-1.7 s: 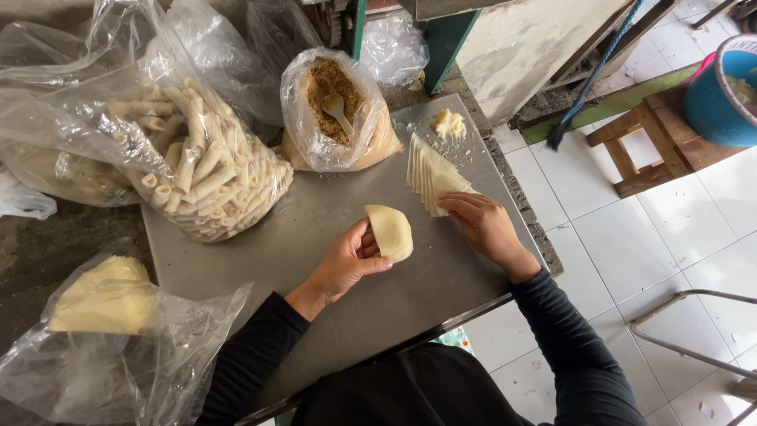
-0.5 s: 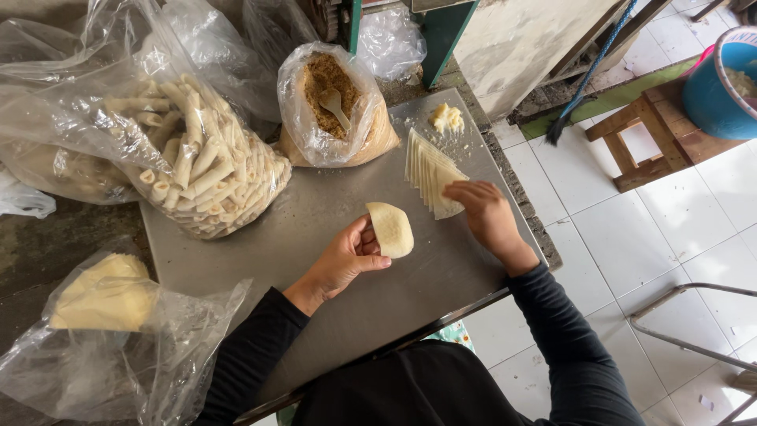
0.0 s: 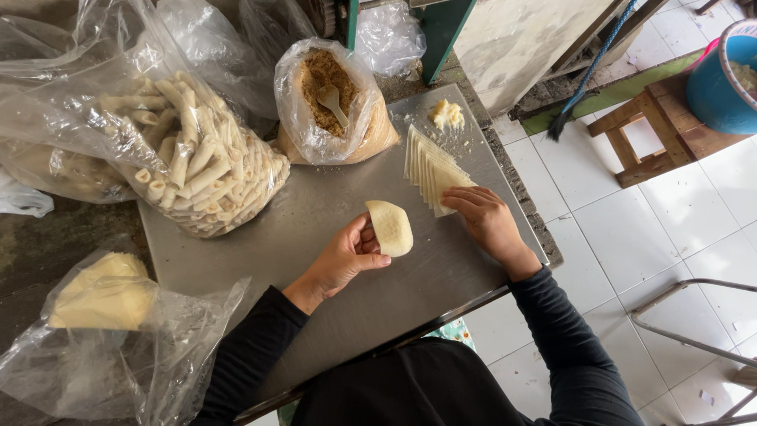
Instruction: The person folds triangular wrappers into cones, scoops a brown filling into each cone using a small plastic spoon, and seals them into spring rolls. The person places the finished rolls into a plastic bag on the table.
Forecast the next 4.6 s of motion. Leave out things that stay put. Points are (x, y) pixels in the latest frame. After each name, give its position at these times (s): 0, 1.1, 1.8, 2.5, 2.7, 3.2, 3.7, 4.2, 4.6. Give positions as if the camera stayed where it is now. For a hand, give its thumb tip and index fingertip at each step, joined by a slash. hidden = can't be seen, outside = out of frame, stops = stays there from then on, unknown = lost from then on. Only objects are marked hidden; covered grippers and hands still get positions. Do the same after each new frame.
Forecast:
thin triangular wrapper: hidden hidden hidden hidden hidden hidden (427, 213) (458, 199) (461, 198)
left hand: (388, 261)/(392, 216) (387, 245)/(388, 214) (388, 245)/(388, 212) (388, 245)/(390, 211) (385, 255)/(390, 207) (392, 257)/(394, 214) (393, 250)/(394, 217) stops
right hand: (462, 209)/(445, 197) (395, 253)/(397, 241) (464, 209)/(451, 198) (449, 222)/(447, 208) (420, 253)/(420, 226) (410, 250)/(405, 243) (450, 209)/(443, 204) (471, 209)/(454, 199) (467, 217)/(451, 206)

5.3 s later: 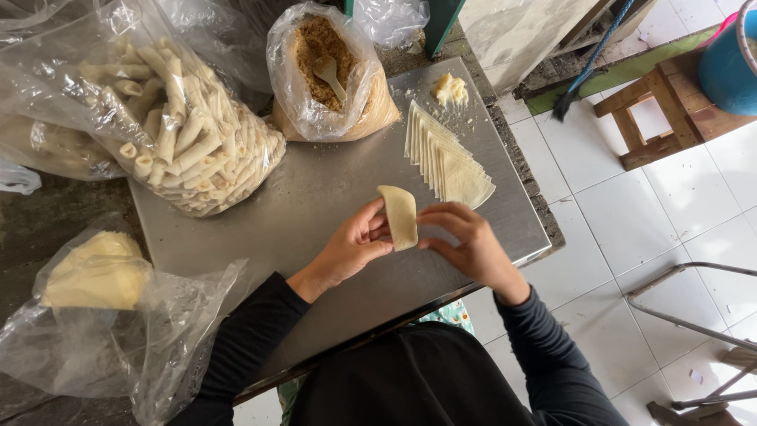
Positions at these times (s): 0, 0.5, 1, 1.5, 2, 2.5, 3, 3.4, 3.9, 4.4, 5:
thin triangular wrapper: hidden hidden (480, 167) (466, 189) (471, 190) (471, 190) (471, 190) hidden hidden hidden hidden
thin triangular wrapper: hidden hidden hidden hidden hidden hidden (425, 221) (469, 195) (475, 192) (480, 205) (480, 205)
left hand: (391, 244)/(395, 193) (398, 241)/(393, 196) (391, 233)/(395, 201) (389, 232)/(393, 200) (389, 233)/(392, 198) (394, 240)/(392, 200) (394, 235)/(396, 210) (391, 229)/(393, 204) (393, 230)/(397, 204) (395, 243)/(393, 201) (392, 238)/(397, 196)
right hand: (421, 247)/(420, 222) (410, 238)/(408, 228) (499, 171)/(491, 163) (479, 207)/(461, 193) (456, 216)/(453, 198) (409, 233)/(409, 226) (428, 221)/(422, 214) (487, 187)/(470, 181) (472, 212)/(463, 197) (408, 250)/(408, 238) (524, 182)/(512, 174)

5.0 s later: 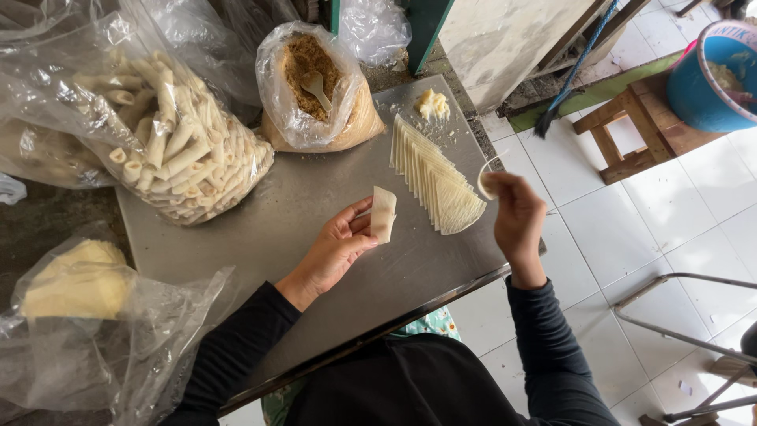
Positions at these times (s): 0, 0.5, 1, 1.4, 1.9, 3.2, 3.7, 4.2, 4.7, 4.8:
thin triangular wrapper: hidden (404, 210) (459, 223) (467, 216) (467, 214) (477, 211) stops
thin triangular wrapper: (487, 178) (466, 208) hidden hidden hidden hidden hidden hidden hidden hidden
left hand: (373, 240)/(378, 201) (396, 235)/(392, 191) (447, 243)/(446, 195) (460, 225)/(446, 191) (462, 227)/(446, 205) (466, 262)/(456, 204) stops
right hand: (499, 185)/(488, 177) (468, 230)/(457, 222) (466, 203)/(455, 198) (475, 200)/(474, 194) (475, 199)/(477, 192) (470, 195)/(445, 189) (480, 183)/(448, 173) (478, 184)/(444, 201) (455, 153)/(433, 171) (453, 143)/(427, 160)

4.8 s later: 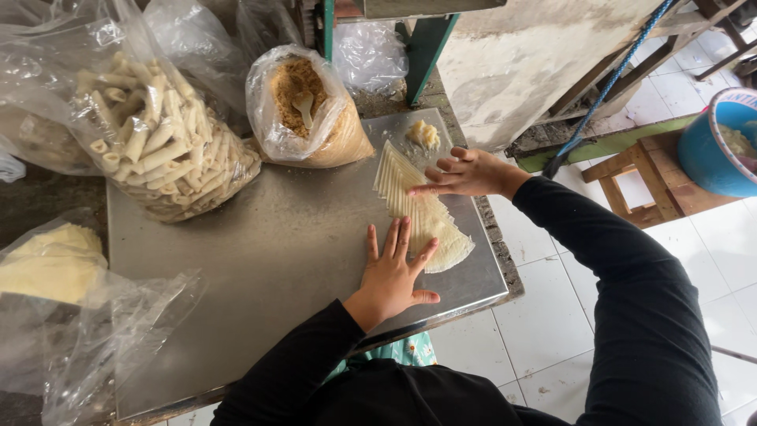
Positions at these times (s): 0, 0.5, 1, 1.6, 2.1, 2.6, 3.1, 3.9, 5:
left hand: (439, 300)/(435, 238) (441, 290)/(430, 226) (435, 291)/(427, 229) (434, 290)/(428, 229) (432, 287)/(427, 227) (431, 286)/(426, 227) (429, 286)/(425, 230) (411, 237)/(397, 196) (414, 238)/(400, 198)
right hand: (438, 177)/(409, 192) (446, 207)/(399, 190) (448, 192)/(408, 181) (448, 197)/(408, 201) (434, 162)/(392, 171) (446, 180)/(398, 172) (448, 219)/(450, 180) (441, 182)/(401, 182) (417, 152)/(386, 144)

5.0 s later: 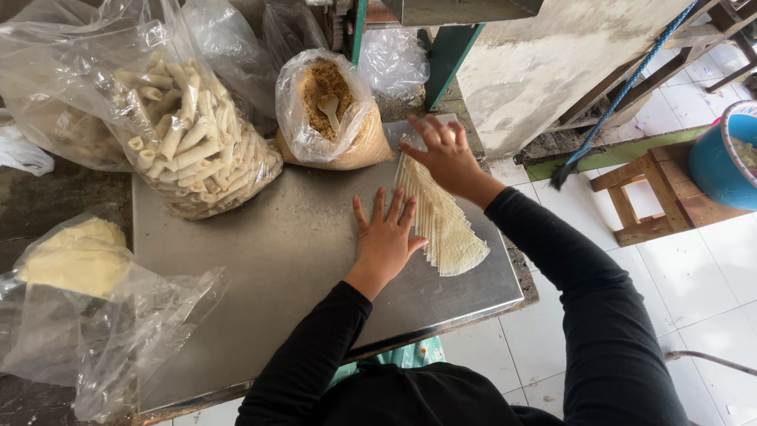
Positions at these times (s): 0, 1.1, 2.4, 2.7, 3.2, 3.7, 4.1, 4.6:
left hand: (427, 239)/(414, 199) (425, 230)/(408, 200) (423, 228)/(406, 199) (422, 227)/(406, 196) (423, 225)/(406, 196) (423, 229)/(408, 195) (440, 269)/(439, 266) (445, 266)/(441, 266)
right hand: (432, 154)/(400, 146) (473, 222)/(424, 202) (449, 196)/(418, 185) (437, 197)/(410, 183) (462, 215)/(427, 204) (502, 252)/(460, 233) (503, 257)/(452, 257) (512, 265)/(491, 253)

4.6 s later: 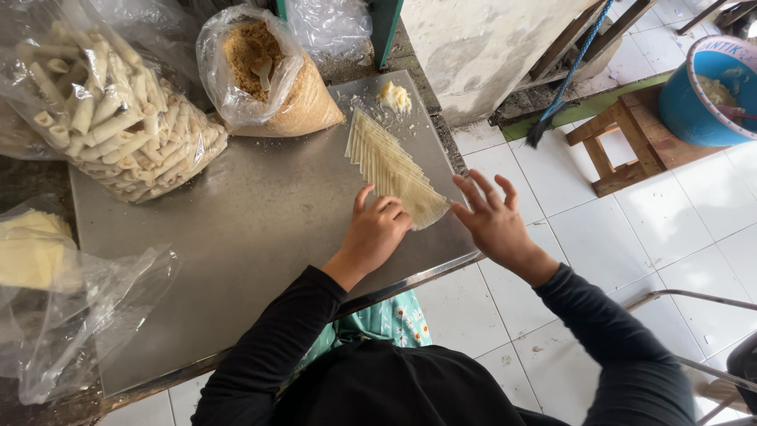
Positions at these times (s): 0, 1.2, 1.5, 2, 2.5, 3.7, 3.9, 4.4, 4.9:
thin triangular wrapper: (425, 206) (337, 146) (277, 221) (294, 226) (294, 226) (297, 211) (292, 211) (283, 215) (293, 222)
small plastic spoon: (263, 70) (263, 70) (263, 70) (263, 70) (263, 70) (261, 49) (260, 46) (294, 47) (322, 209)
clear plastic bag of triangular wrappers: (52, 295) (52, 295) outside outside stops
left hand: (411, 224)/(407, 224) (350, 283)/(349, 251) (56, 280)/(25, 257) outside (289, 257)/(270, 227) (275, 229)/(267, 229) (271, 222)/(263, 223) (259, 216)/(258, 213) (270, 231)/(264, 219)
right hand: (478, 218)/(457, 208) (340, 124)/(341, 120) (287, 240)/(277, 238) (285, 231)/(284, 208) (257, 111)/(252, 75) (253, 30)/(250, 22) (261, 30)/(256, 29) (332, 27)/(318, 28) (356, 200)/(343, 197)

